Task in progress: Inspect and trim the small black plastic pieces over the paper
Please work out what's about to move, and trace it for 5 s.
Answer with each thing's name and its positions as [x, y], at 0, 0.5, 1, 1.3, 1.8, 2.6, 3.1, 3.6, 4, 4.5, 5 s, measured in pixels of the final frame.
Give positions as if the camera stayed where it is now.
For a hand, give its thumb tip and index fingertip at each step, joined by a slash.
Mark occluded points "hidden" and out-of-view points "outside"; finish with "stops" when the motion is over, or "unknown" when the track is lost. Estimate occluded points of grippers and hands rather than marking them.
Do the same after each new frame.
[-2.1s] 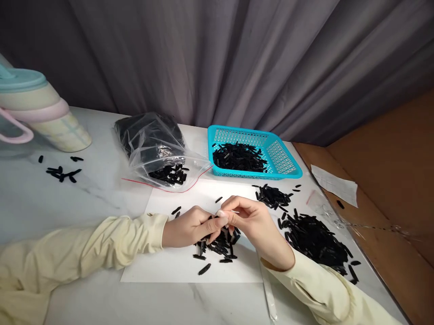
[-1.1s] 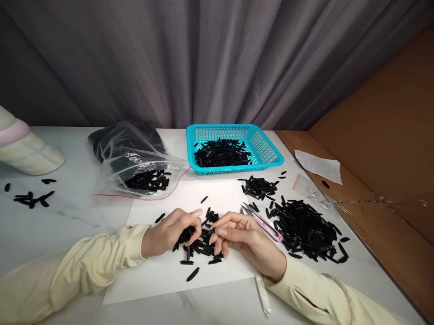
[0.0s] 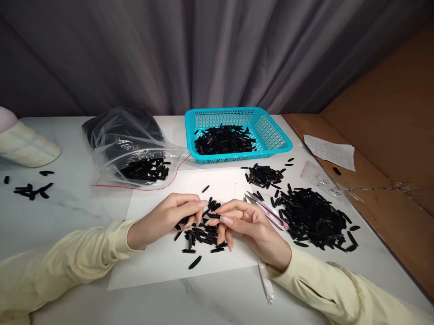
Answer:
handful of small black plastic pieces: [184, 220] [187, 236] [186, 238] [187, 236] [187, 234] [186, 239] [186, 238] [186, 240] [186, 240] [187, 238] [187, 236]
small black plastic piece: [214, 216] [213, 221] stops
left hand: [207, 200]/[197, 222] [209, 214]/[201, 238] [209, 213]/[198, 240] [210, 212]/[198, 237] [210, 212]/[198, 236] [209, 215]/[196, 237] stops
right hand: [223, 218]/[218, 215] [221, 222]/[219, 217] [220, 220]/[219, 221] [222, 217]/[218, 233] [221, 218]/[219, 232] [219, 220]/[216, 227] [220, 219]/[220, 229] [219, 223]/[217, 228] [220, 223]/[216, 227] [219, 228]/[215, 224] [221, 224]/[218, 223]

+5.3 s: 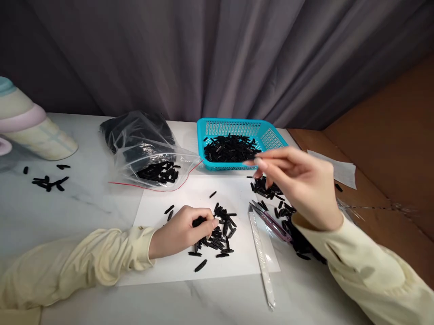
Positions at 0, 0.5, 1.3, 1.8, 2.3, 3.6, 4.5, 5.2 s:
small black plastic piece: hidden hidden [229, 221] [226, 227] [223, 230] [229, 229] [227, 233] [271, 187]
left hand: [218, 219]/[207, 236] [208, 230]/[205, 233] [221, 229]/[226, 223] [220, 225]/[224, 228] [224, 231]/[226, 239] [222, 226]/[226, 231] [222, 226]/[225, 231] [218, 203]/[228, 221]
right hand: [257, 161]/[256, 160] [205, 222]/[202, 224] [238, 228]/[237, 225] [235, 235]/[229, 229] [228, 239]/[219, 223] [235, 234]/[228, 228] [236, 235]/[226, 225] [278, 190]/[269, 187]

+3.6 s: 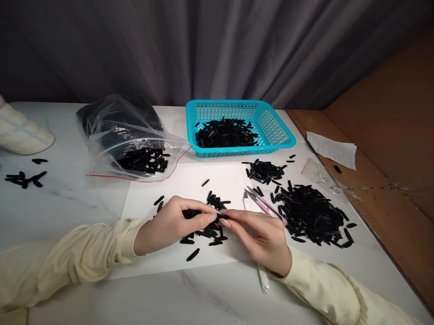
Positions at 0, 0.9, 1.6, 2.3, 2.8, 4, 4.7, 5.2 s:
handful of small black plastic pieces: [191, 214] [190, 214] [189, 215] [183, 209] [185, 218] [191, 220] [187, 214] [183, 210]
small black plastic piece: [222, 217] [220, 221] [267, 171] hidden hidden hidden hidden hidden
left hand: [215, 215]/[219, 219] [214, 215]/[219, 219] [209, 191]/[221, 209] [200, 176]/[195, 215] [208, 196]/[207, 217] [210, 215]/[221, 201] [210, 209]/[220, 205] [208, 204]/[220, 206]
right hand: [229, 221]/[220, 216] [229, 223]/[219, 213] [274, 174]/[266, 171] [197, 204]/[187, 201] [223, 204]/[225, 206] [225, 204]/[220, 196] [222, 207]/[220, 203] [226, 207]/[224, 204]

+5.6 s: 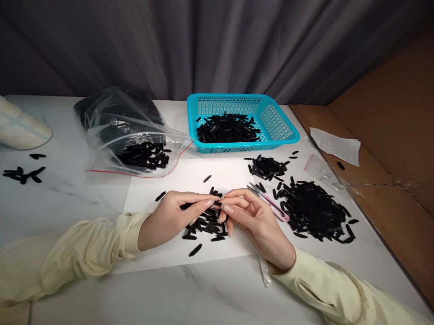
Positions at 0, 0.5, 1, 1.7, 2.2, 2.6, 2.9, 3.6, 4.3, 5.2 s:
handful of small black plastic pieces: [186, 207] [186, 207] [186, 207] [187, 208] [187, 208] [187, 208] [188, 208] [189, 209] [190, 210] [195, 216]
left hand: [211, 202]/[224, 201] [211, 201]/[224, 206] [210, 201]/[222, 200] [209, 205]/[220, 201] [209, 206]/[219, 195] [209, 206]/[219, 194] [210, 207]/[219, 196] [211, 207]/[220, 198] [212, 209]/[220, 193] [204, 221]/[218, 184]
right hand: [227, 206]/[227, 200] [227, 204]/[227, 202] [227, 204]/[227, 202] [225, 205]/[228, 199] [224, 208]/[226, 197] [224, 208]/[229, 198] [224, 207]/[228, 198] [223, 211]/[228, 198] [227, 209]/[235, 196] [202, 212]/[193, 220]

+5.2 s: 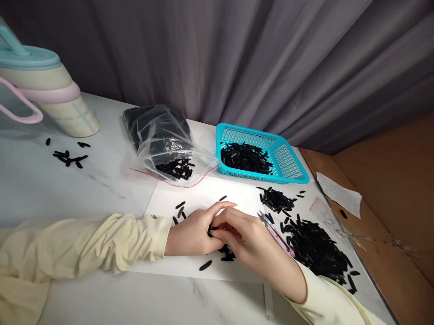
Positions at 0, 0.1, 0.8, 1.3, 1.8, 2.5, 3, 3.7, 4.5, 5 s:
handful of small black plastic pieces: [211, 231] [211, 229] [210, 231] [212, 229] [211, 230] [212, 225] [211, 225] [209, 221] stops
left hand: [219, 238]/[235, 205] [220, 237]/[237, 208] [233, 239]/[238, 235] [234, 237]/[241, 236] [234, 241]/[240, 236] [237, 233]/[240, 229] [234, 233]/[239, 234] [232, 226]/[235, 231] [232, 225]/[231, 231] [232, 223]/[233, 221]
right hand: [221, 229]/[214, 234] [221, 225]/[216, 232] [252, 242]/[248, 241] [244, 250]/[236, 233] [249, 243]/[240, 240] [248, 241]/[245, 230] [246, 243]/[249, 237] [246, 238]/[242, 235] [248, 235]/[242, 235] [250, 236]/[245, 233]

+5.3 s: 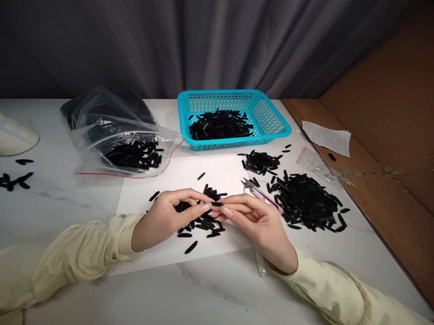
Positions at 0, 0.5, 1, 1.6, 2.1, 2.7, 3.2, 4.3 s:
handful of small black plastic pieces: [182, 207] [182, 213] [182, 211] [186, 211] [187, 213] [185, 218] [185, 219] [185, 214]
small black plastic piece: [216, 204] [216, 207] [222, 193] hidden hidden hidden hidden hidden
small black plastic piece: hidden hidden hidden hidden [204, 196] [220, 208] [218, 210] [216, 215]
left hand: [207, 205]/[212, 205] [206, 211]/[213, 204] [204, 209]/[209, 192] [206, 216]/[208, 185] [207, 213]/[211, 191] [207, 216]/[218, 208] [208, 215]/[221, 207] [208, 212]/[211, 210]
right hand: [223, 210]/[221, 205] [221, 215]/[220, 204] [231, 197]/[228, 191] [203, 207]/[192, 209] [210, 202]/[205, 207] [224, 206]/[224, 218] [225, 207]/[224, 215] [224, 219]/[222, 183]

